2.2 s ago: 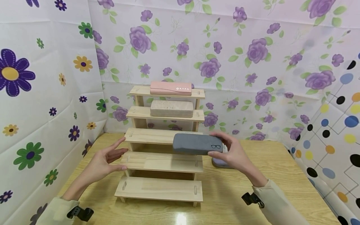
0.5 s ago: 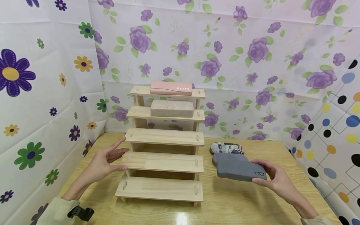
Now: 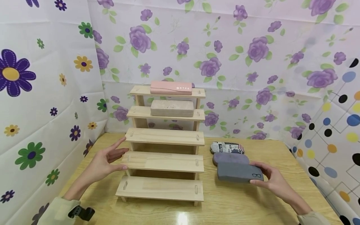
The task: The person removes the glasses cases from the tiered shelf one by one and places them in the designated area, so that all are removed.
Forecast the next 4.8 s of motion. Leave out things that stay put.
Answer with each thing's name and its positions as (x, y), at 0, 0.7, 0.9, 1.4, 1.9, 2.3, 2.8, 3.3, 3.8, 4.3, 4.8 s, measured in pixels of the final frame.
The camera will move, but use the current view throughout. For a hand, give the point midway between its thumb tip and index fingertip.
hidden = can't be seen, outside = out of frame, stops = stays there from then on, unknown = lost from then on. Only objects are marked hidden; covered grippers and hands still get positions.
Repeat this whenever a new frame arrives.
right hand: (246, 169) (242, 169) (241, 169) (241, 170) (240, 171) (240, 170) (243, 167) (238, 161) (221, 150) (207, 131) (192, 112)

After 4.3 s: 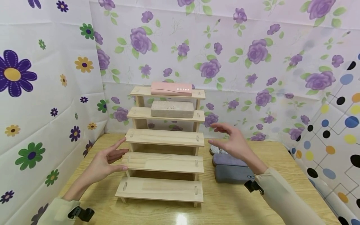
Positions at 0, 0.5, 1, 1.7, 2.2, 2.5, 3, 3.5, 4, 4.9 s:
beige glasses case: (172, 109) (172, 109) (172, 109) (171, 110) (175, 111) (175, 111) (176, 112) (176, 112) (177, 113) (184, 121)
right hand: (207, 132) (192, 113) (186, 108) (183, 109) (186, 110) (183, 110) (185, 112) (184, 112) (185, 112) (194, 121)

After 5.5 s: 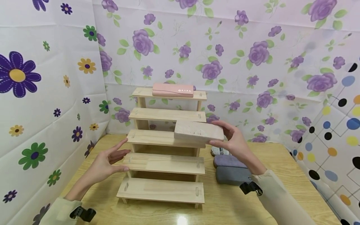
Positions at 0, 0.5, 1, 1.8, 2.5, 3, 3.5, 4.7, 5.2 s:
beige glasses case: (199, 132) (211, 141) (222, 151) (242, 169) (245, 187) (244, 194) stops
right hand: (208, 132) (221, 140) (232, 149) (251, 166) (251, 181) (250, 186) (248, 188) (248, 194) (247, 192)

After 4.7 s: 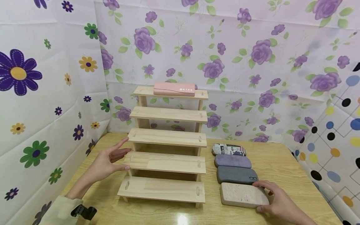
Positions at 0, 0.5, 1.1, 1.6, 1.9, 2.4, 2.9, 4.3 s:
right hand: (249, 194) (248, 192) (248, 191) (247, 191) (247, 191) (248, 191) (246, 175) (195, 95)

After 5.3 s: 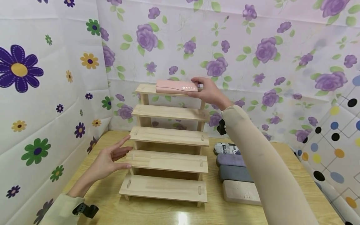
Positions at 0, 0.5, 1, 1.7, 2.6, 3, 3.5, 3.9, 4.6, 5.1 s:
pink glasses case: (177, 88) (182, 88) (182, 89) (183, 89) (187, 95) (195, 105) (209, 121) (220, 133) (242, 151) (257, 162)
right hand: (187, 88) (192, 90) (189, 90) (191, 91) (197, 98) (204, 107) (218, 121) (229, 133) (251, 151) (265, 161)

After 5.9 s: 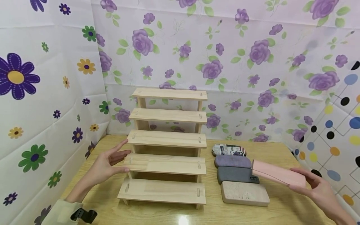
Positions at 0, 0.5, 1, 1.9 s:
pink glasses case: (278, 174) (288, 180) (290, 184) (287, 183)
right hand: (284, 173) (294, 178) (294, 181) (290, 183)

